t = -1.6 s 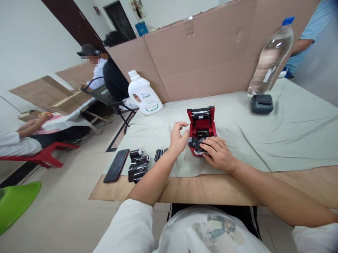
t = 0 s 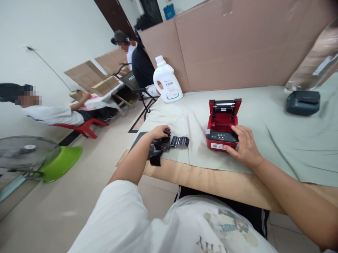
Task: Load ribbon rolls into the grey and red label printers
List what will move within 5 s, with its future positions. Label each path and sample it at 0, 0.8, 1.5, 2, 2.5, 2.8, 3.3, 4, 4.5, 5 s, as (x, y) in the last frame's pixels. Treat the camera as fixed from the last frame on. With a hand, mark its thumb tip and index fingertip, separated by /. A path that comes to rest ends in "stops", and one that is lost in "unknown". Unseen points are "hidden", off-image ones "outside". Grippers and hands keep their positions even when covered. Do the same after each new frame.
red label printer: (222, 129) (223, 127) (226, 124) (226, 125) (226, 128) (225, 127) (224, 127) (223, 128) (187, 101) (184, 101)
black ribbon roll with white core: (152, 132) (146, 129) (224, 124) (223, 125) (224, 126) hidden hidden hidden hidden hidden
left hand: (167, 136)/(170, 131) (149, 132)/(150, 127) (222, 128)/(228, 121) (226, 124)/(228, 120) (215, 116)/(217, 106) (216, 135)/(216, 126) (214, 135)/(215, 127) (209, 128)/(212, 121) (179, 99)/(182, 99) unknown
right hand: (224, 145)/(231, 126) (224, 145)/(230, 126) (228, 147)/(220, 143) (227, 145)/(222, 141) (227, 147)/(221, 143) (226, 146)/(224, 137) (222, 147)/(228, 127) (240, 134)/(238, 122) (225, 143)/(223, 132) (223, 146)/(221, 136)

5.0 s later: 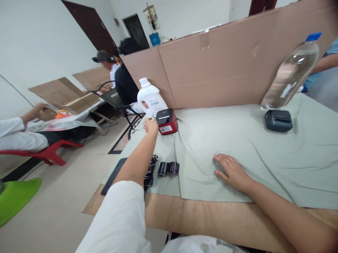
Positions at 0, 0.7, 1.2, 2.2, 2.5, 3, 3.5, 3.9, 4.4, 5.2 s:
grey label printer: (278, 120) (277, 119) (258, 121) (218, 168) (219, 169) (218, 169) (220, 173) (216, 172) stops
white roll with black tail: hidden hidden hidden hidden hidden hidden (219, 165) (219, 165) (215, 164) (213, 184)
right hand: (217, 170)/(213, 158) (267, 122)/(285, 113) (255, 127)/(267, 120) (219, 172)/(224, 149) (220, 174)/(224, 149) (226, 169)/(222, 151) (230, 155)/(228, 152) (226, 159)/(226, 154) (219, 163)/(217, 153) (227, 182)/(222, 178)

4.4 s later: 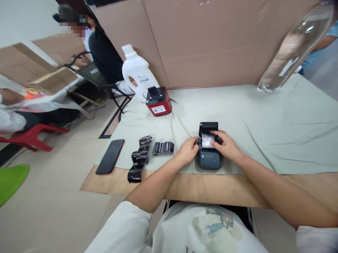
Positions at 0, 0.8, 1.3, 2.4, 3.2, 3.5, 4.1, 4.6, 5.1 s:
small black ribbon roll: (163, 148) (163, 148) (163, 148) (212, 149) (211, 148) hidden hidden hidden hidden
white roll with black tail: (208, 141) (206, 158) (163, 167) hidden (167, 170) stops
left hand: (197, 145)/(201, 139) (207, 157)/(213, 150) (157, 174)/(168, 165) (213, 152)/(215, 145) (210, 148)/(210, 141) (212, 153)/(207, 134) (211, 147)/(207, 138) (212, 147)/(207, 136) (204, 134)/(200, 135)
right hand: (212, 142)/(210, 132) (219, 156)/(214, 152) (219, 149)/(215, 147) (225, 139)/(221, 138) (225, 135)/(219, 127) (225, 137)/(218, 132) (214, 148)/(214, 138) (213, 149)/(212, 137) (214, 144)/(211, 135)

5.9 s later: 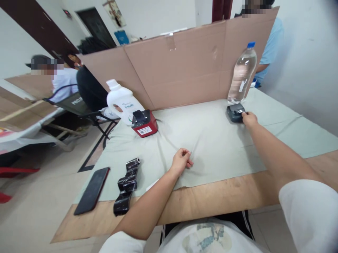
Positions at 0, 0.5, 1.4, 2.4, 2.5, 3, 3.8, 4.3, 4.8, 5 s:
red label printer: (144, 124) (144, 124) (171, 126) (190, 141) (190, 141) (189, 139) stops
grey label printer: (219, 126) (238, 114) stops
black ribbon roll with white core: hidden hidden hidden hidden hidden hidden (188, 136) (189, 136) (191, 134) (179, 132)
left hand: (191, 153)/(189, 153) (170, 130)/(168, 127) (177, 120)/(168, 117) (183, 143)/(184, 147) (180, 144)/(180, 144) (179, 144)/(185, 133) (180, 145)/(179, 127) (185, 132)/(189, 127) (192, 137)/(192, 131) (178, 134)/(179, 129)

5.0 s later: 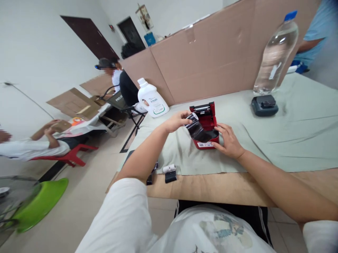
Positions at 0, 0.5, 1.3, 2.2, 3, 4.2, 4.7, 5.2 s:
red label printer: (205, 128) (204, 128) (204, 127) (204, 127) (204, 129) (200, 127) (165, 114) (168, 117)
black ribbon roll with long tail: (155, 150) (155, 150) (185, 148) (203, 128) hidden hidden hidden hidden
black ribbon roll with white core: (193, 122) (165, 146) stops
left hand: (192, 123)/(194, 119) (164, 145)/(165, 138) (184, 150)/(191, 143) (200, 112)/(202, 109) (198, 132)/(200, 127) (190, 122)/(192, 117) (158, 109)/(161, 110) (165, 111)/(162, 108)
right hand: (212, 143)/(213, 128) (210, 144)/(211, 130) (209, 144)/(209, 131) (209, 145)/(205, 137) (207, 143)/(208, 128) (216, 142)/(216, 125) (207, 146)/(207, 136) (207, 149)/(207, 139)

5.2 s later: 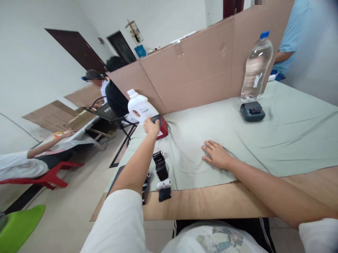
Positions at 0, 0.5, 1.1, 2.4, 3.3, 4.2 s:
grey label printer: (252, 112) (252, 112) (219, 123) (206, 152) (206, 155) (207, 156)
left hand: (158, 121)/(154, 118) (206, 160)/(206, 150) (202, 149)/(201, 144) (199, 149)/(195, 139) (196, 151)/(197, 145) (207, 153)/(206, 151)
right hand: (203, 158)/(202, 147) (230, 122)/(233, 113) (219, 128)/(221, 117) (210, 153)/(212, 136) (212, 147)/(208, 140) (212, 147)/(209, 140)

